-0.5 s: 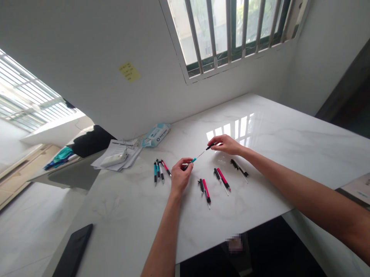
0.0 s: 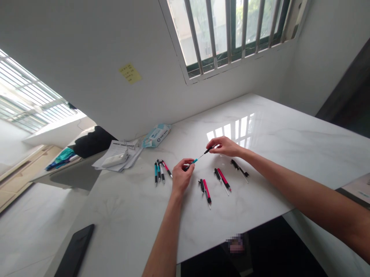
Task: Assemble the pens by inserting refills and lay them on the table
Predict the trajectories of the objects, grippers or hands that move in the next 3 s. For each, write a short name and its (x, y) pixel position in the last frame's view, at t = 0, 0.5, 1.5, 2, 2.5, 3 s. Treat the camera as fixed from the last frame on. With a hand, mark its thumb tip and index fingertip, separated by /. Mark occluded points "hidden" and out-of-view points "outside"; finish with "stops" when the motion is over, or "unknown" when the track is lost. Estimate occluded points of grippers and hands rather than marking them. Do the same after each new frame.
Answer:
black pen cap: (208, 150) (205, 157) stops
right hand: (210, 152)/(207, 149) (206, 158)/(205, 157) stops

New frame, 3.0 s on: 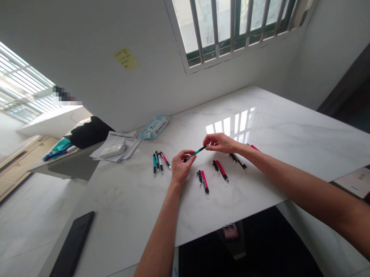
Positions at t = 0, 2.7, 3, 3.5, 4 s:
left hand: (196, 156)/(195, 153) (171, 156)/(174, 150) (171, 155)/(175, 150) (171, 156)/(174, 150) (175, 157)/(179, 151)
right hand: (206, 149)/(205, 147) (175, 164)/(174, 165) (193, 170)/(188, 162) (203, 185)/(194, 174) (201, 180)/(194, 174)

